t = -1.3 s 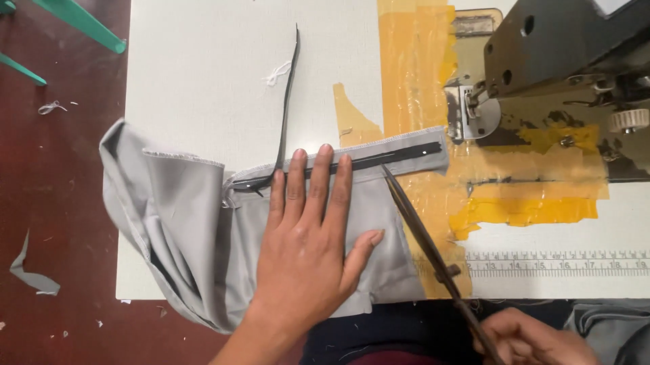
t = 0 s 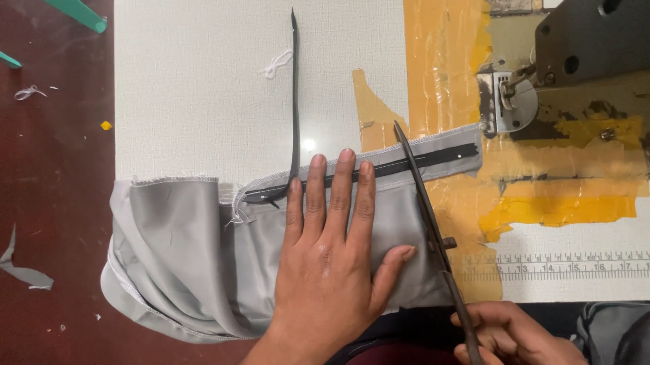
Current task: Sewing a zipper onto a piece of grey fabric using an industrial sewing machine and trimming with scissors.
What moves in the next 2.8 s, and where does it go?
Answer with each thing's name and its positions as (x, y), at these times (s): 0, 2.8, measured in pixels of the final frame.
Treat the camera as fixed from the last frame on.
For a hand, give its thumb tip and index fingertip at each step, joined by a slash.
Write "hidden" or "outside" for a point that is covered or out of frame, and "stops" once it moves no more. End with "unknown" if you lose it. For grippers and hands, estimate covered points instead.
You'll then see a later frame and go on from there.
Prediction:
large black scissors: (439, 248) outside
grey fabric panel with zipper: (266, 253) (343, 238)
left hand: (412, 247)/(369, 166) (519, 206)/(504, 113)
right hand: (461, 354)/(454, 324) (621, 300)/(632, 272)

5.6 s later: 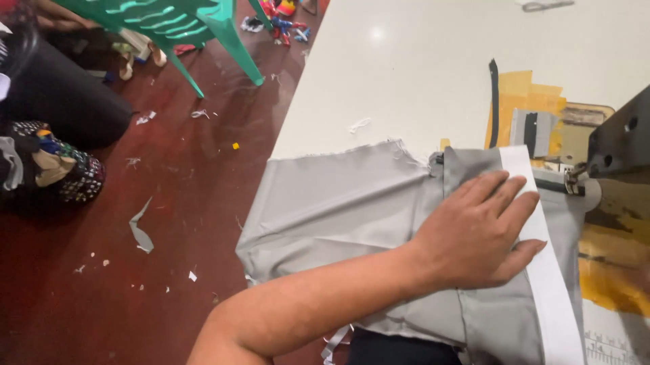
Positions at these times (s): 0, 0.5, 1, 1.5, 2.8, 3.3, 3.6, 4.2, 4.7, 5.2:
grey fabric panel with zipper: (396, 228) (391, 233) (395, 236) (420, 242) (444, 240) (402, 247) (398, 243) (421, 240) (441, 236) (428, 234)
grey waistband with white strip: (518, 264) (519, 266) (532, 269) (541, 275) (577, 278) (559, 278) (554, 276) (557, 271) (578, 273) (576, 275)
left hand: (538, 244)/(532, 198) (520, 259)/(525, 228) (523, 271)/(557, 225) (552, 284)/(553, 232) (583, 297)/(594, 243) (557, 302)/(576, 240) (548, 298)/(571, 233) (554, 271)/(593, 228) (566, 270)/(602, 228) (561, 277)/(602, 227)

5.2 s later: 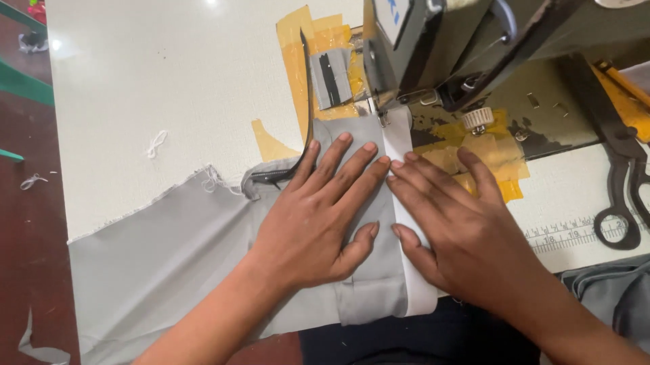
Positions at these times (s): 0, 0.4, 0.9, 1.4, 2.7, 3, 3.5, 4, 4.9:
grey fabric panel with zipper: (229, 259) (230, 253) (234, 249) (231, 258) (225, 252) (208, 255) (267, 259) (280, 254) (239, 260)
grey waistband with white strip: (386, 218) (388, 212) (392, 209) (397, 210) (391, 207) (366, 204) (368, 215) (364, 204) (365, 207)
left hand: (376, 226)/(386, 161) (379, 208)/(387, 144) (380, 202)/(384, 136) (383, 219)/(393, 157) (379, 215)/(384, 153) (356, 184)/(353, 123) (342, 171)/(337, 124) (358, 144)/(300, 82) (363, 189)/(335, 118)
right hand: (396, 224)/(388, 179) (397, 206)/(389, 163) (400, 199)/(390, 158) (456, 160)/(407, 126) (412, 142)/(397, 114) (478, 264)/(465, 263) (436, 358)/(442, 345) (465, 309)/(467, 302) (441, 330)/(436, 306)

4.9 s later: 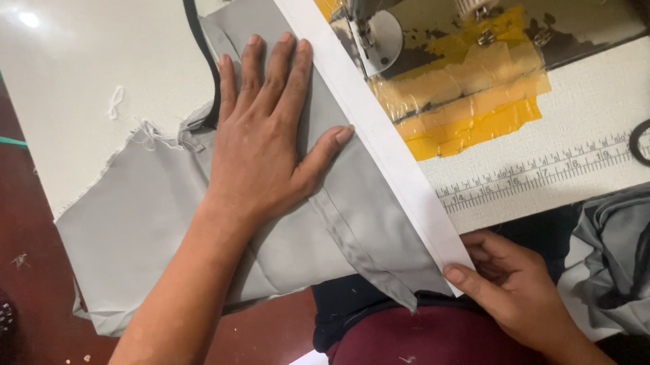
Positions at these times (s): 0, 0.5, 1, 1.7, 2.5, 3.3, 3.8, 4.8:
grey fabric panel with zipper: (213, 223) (240, 221) (249, 226) (241, 237) (226, 226) (218, 241) (219, 225) (226, 199)
grey waistband with white strip: (355, 152) (357, 154) (362, 162) (361, 171) (354, 151) (351, 153) (366, 146) (374, 130)
left hand: (347, 130)/(304, 43) (351, 122)/(314, 43) (355, 119)/(317, 41) (348, 131)/(316, 62) (348, 141)/(313, 69) (378, 204)/(361, 127) (384, 183)/(366, 102) (389, 143)/(396, 66)
right hand: (449, 274)/(443, 251) (447, 287)/(456, 282) (463, 273)/(481, 286) (460, 276)/(472, 287) (449, 276)/(472, 286) (380, 202)/(392, 141) (386, 161)/(375, 103) (380, 193)/(398, 123)

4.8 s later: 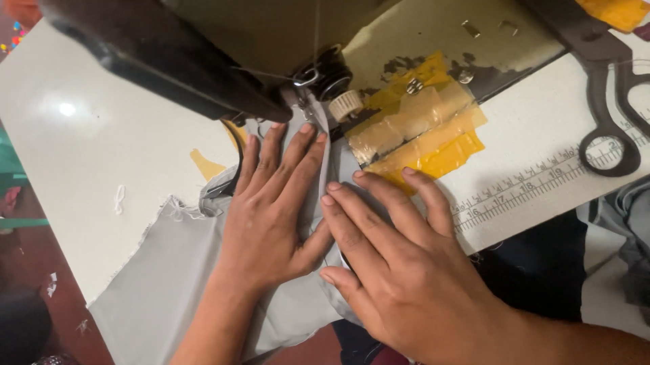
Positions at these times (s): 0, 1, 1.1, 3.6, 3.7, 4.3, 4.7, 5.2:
grey fabric panel with zipper: (213, 274) (213, 283) (212, 283) (225, 294) (225, 294) (236, 301) (228, 303) (230, 281)
grey waistband with white strip: (320, 198) (337, 198) (335, 197) (325, 212) (325, 212) (312, 199) (316, 201) (343, 209)
left hand: (333, 209)/(323, 142) (338, 218)/(318, 142) (338, 219)/(319, 146) outside outside/(375, 346) (432, 342)/(379, 242) (422, 347)/(379, 257) (241, 352)/(243, 304)
right hand: (323, 264)/(325, 201) (342, 222)/(333, 165) (342, 221)/(330, 163) (590, 228)/(535, 186) (521, 244)/(468, 205) (343, 172)/(359, 179) (345, 175)/(369, 188) (413, 229)/(354, 226)

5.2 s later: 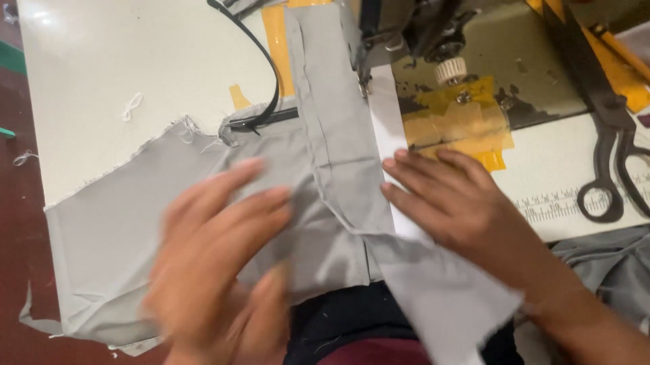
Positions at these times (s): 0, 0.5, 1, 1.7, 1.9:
grey waistband with white strip: (366, 177) (361, 151) (364, 144) (354, 134) (352, 140)
left hand: (285, 247)/(291, 208) (353, 179)/(366, 121) (304, 182)/(289, 119) (428, 298)/(409, 211) (427, 297)/(407, 211)
right hand: (429, 210)/(382, 189) (412, 223)/(387, 193) (431, 189)/(385, 169) (386, 138)/(384, 138) (380, 158)/(362, 143)

